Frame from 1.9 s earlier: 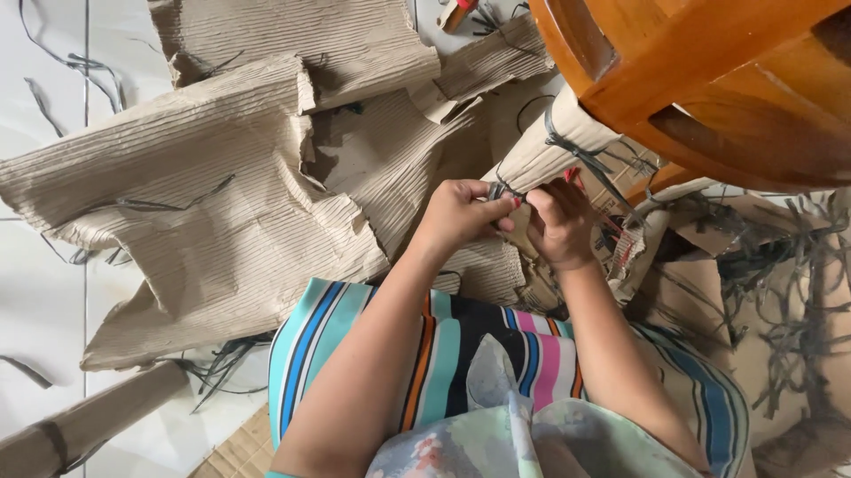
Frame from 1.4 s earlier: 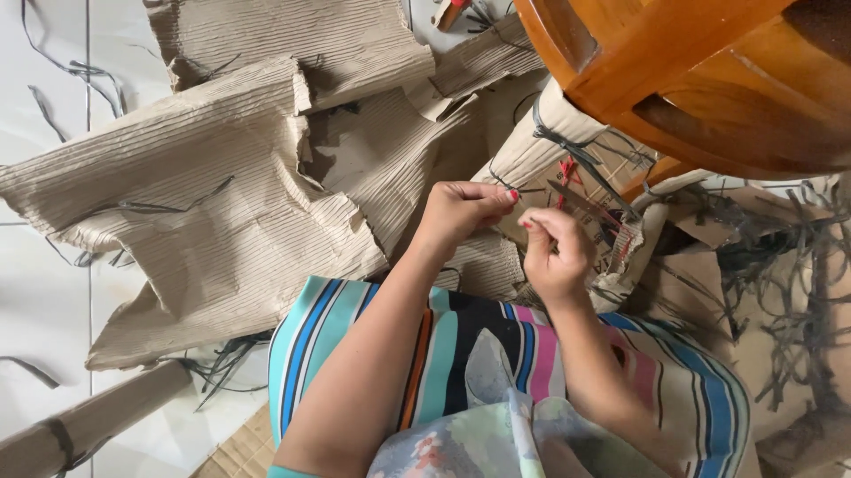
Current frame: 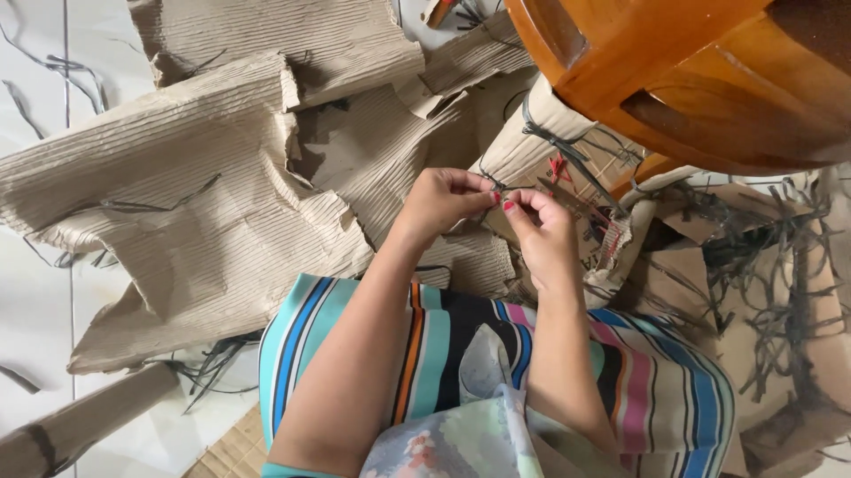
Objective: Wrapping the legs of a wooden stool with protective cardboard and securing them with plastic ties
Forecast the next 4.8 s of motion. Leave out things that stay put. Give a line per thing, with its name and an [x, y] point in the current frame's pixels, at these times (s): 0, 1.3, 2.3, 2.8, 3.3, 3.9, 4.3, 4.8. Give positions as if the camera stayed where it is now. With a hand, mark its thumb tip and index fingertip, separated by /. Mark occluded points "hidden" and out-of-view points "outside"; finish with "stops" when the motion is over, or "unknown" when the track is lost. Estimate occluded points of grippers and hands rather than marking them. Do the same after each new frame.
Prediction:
right hand: [507, 205]/[506, 202] [508, 200]/[504, 188] [493, 190]/[505, 186] [504, 194]/[515, 194] [503, 197]/[514, 187] [511, 194]/[527, 180] [506, 198]/[530, 175] [511, 197]/[539, 174]

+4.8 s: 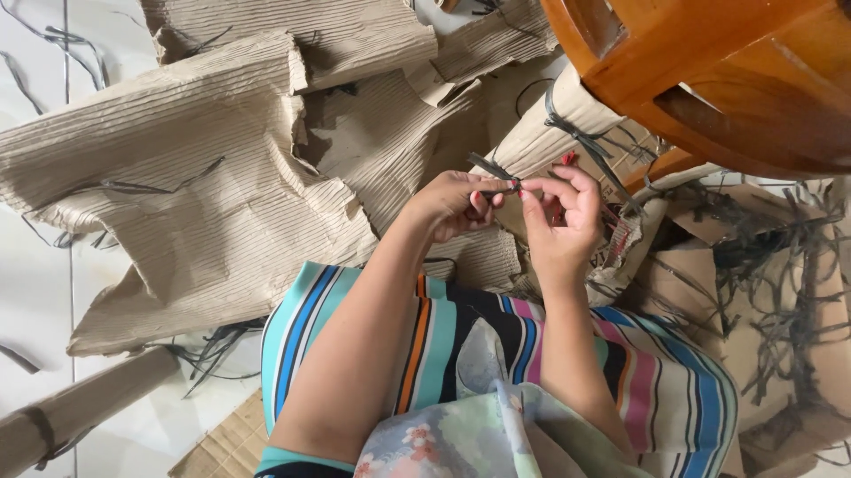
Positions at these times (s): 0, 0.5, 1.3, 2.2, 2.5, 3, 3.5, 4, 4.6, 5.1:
open cardboard box of ties: [774, 312] [774, 312] [774, 312] [774, 312] [774, 312] [774, 312] [774, 312] [774, 312] [793, 352] [803, 427]
left hand: [509, 183]/[503, 190] [510, 183]/[503, 191] [492, 198]/[488, 195] [490, 292]/[483, 269] [524, 308]/[528, 290] [574, 329]/[585, 323] [641, 332]/[659, 332] [705, 352]/[727, 365] [691, 344]/[711, 358] [713, 355]/[731, 375]
right hand: [523, 191]/[555, 168] [523, 186]/[539, 177] [533, 185]/[554, 186] [575, 335]/[574, 319] [586, 335]/[588, 323] [623, 329]/[617, 323] [659, 321]/[652, 311] [719, 300]/[771, 281] [709, 341]/[701, 311] [744, 473]/[736, 452]

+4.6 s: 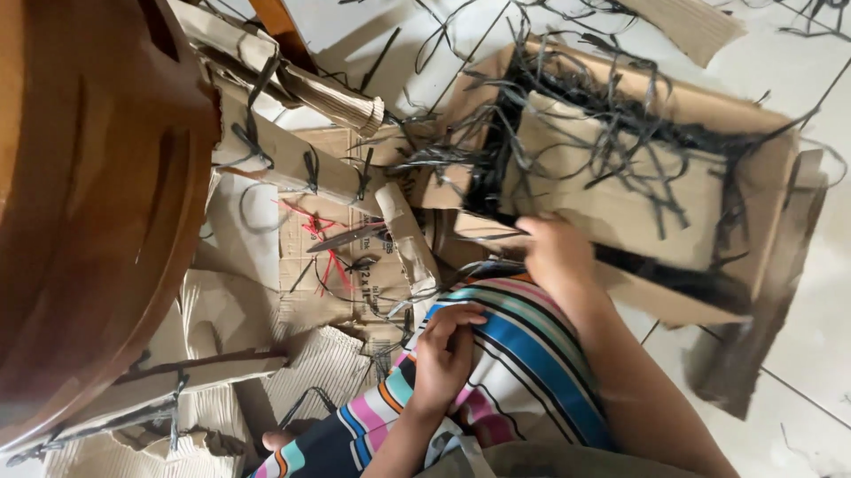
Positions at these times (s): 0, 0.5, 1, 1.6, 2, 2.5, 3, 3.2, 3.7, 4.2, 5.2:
open cardboard box of ties: [618, 179] [721, 212] [774, 291] [704, 267] [722, 267] [696, 239] stops
bunch of black plastic ties: hidden hidden hidden [830, 301] [830, 301] [755, 350] outside outside outside [298, 369] [202, 458]
left hand: [463, 324]/[483, 323] [472, 327]/[496, 333] [646, 335]/[666, 341] [599, 353]/[592, 373] [630, 372]/[629, 366] [649, 375]/[631, 344] [491, 400]/[493, 367] [384, 450]/[365, 421] [251, 441]/[252, 431] [318, 359]/[324, 353] [261, 389]/[216, 360]
right hand: [541, 247]/[519, 223] [691, 323]/[663, 313] [754, 415]/[745, 417] [745, 410]/[723, 408] [635, 279]/[675, 243] [671, 320]/[657, 304] [502, 455]/[468, 447] outside [293, 355]/[321, 368] [350, 279]/[346, 250] [328, 313]/[295, 283]

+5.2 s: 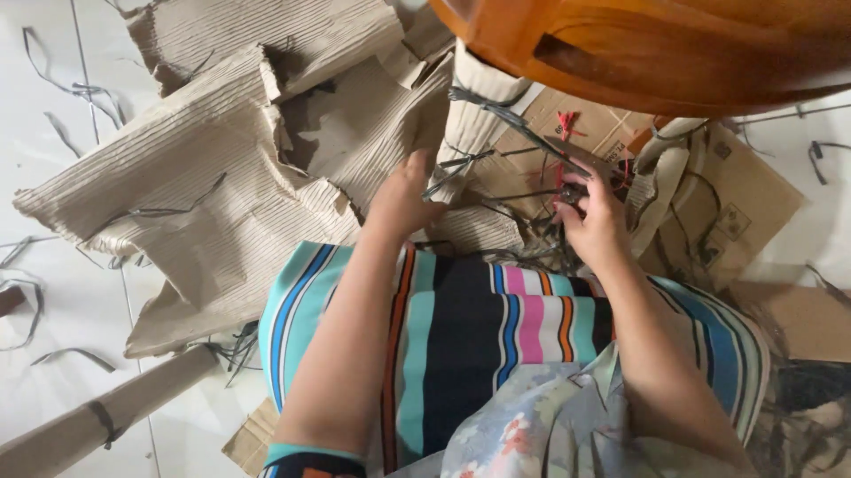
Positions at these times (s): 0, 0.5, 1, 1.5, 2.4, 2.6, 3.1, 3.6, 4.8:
black plastic tie: [521, 197] [540, 206] [549, 164] [544, 147] [472, 196] [433, 193] [484, 218] [470, 205] [458, 199]
left hand: [448, 213]/[426, 156] [464, 181]/[459, 160] [481, 198]/[471, 154] [398, 232]/[392, 199] [426, 201]/[425, 196] [408, 215]/[396, 196] [469, 224]/[466, 218] [473, 219]/[459, 221] [448, 187]/[443, 191]
right hand: [565, 206]/[576, 159] [552, 211]/[551, 195] [566, 190]/[557, 198] [582, 183]/[578, 191] [502, 190]/[502, 184] [498, 204]/[496, 199] [491, 236]/[498, 240] [471, 227]/[473, 224] [476, 208]/[480, 200]

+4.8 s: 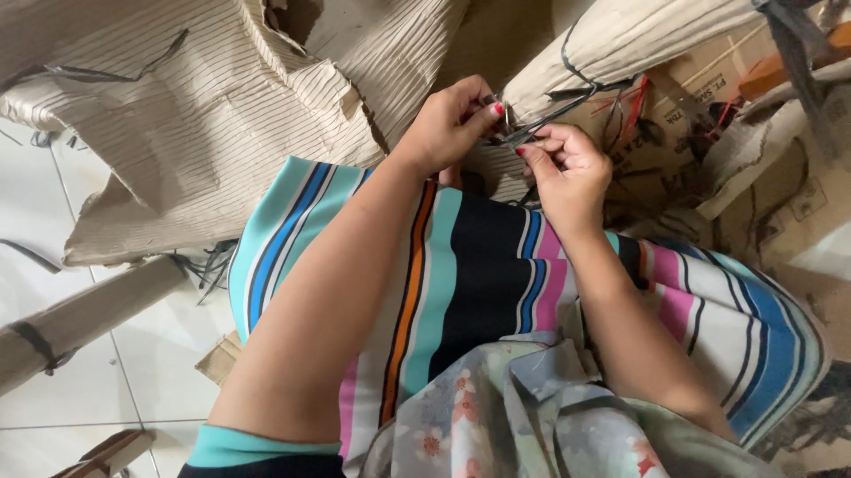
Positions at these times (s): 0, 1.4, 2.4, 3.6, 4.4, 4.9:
left hand: [498, 110]/[491, 115] [503, 156]/[513, 152] [499, 152]/[484, 134] [482, 150]/[469, 130] [477, 142]/[489, 138] [455, 122]/[465, 124]
right hand: [527, 144]/[536, 134] [532, 143]/[517, 138] [507, 162]/[494, 159] [518, 150]/[519, 154] [516, 149]/[512, 139] [552, 131]/[552, 136]

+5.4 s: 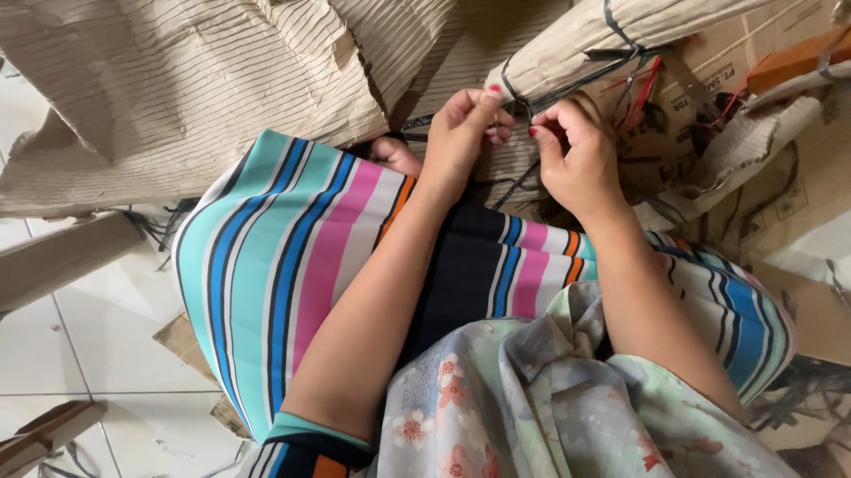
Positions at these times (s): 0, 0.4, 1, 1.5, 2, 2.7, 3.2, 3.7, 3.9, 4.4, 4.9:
black plastic tie: [519, 101] [522, 102] [512, 97] [515, 96] [525, 105] [526, 106] [524, 104] [532, 113] [531, 116] [516, 103] [514, 104]
left hand: [497, 93]/[499, 105] [514, 106]/[517, 107] [508, 106]/[506, 123] [507, 102]/[516, 113] [531, 117]/[525, 104] [524, 120]/[528, 115] [524, 117]/[527, 110] [524, 119]/[529, 113] [522, 120]/[525, 118] [517, 122]/[518, 115] [516, 129]/[517, 126]
right hand: [539, 126]/[542, 129] [539, 122]/[543, 125] [529, 130]/[521, 128] [539, 123]/[528, 115] [536, 132]/[543, 137] [574, 116]/[571, 105] [542, 115]/[550, 118] [583, 126]/[572, 106] [528, 141]/[549, 120] [525, 120]/[519, 120] [519, 118]/[535, 114]

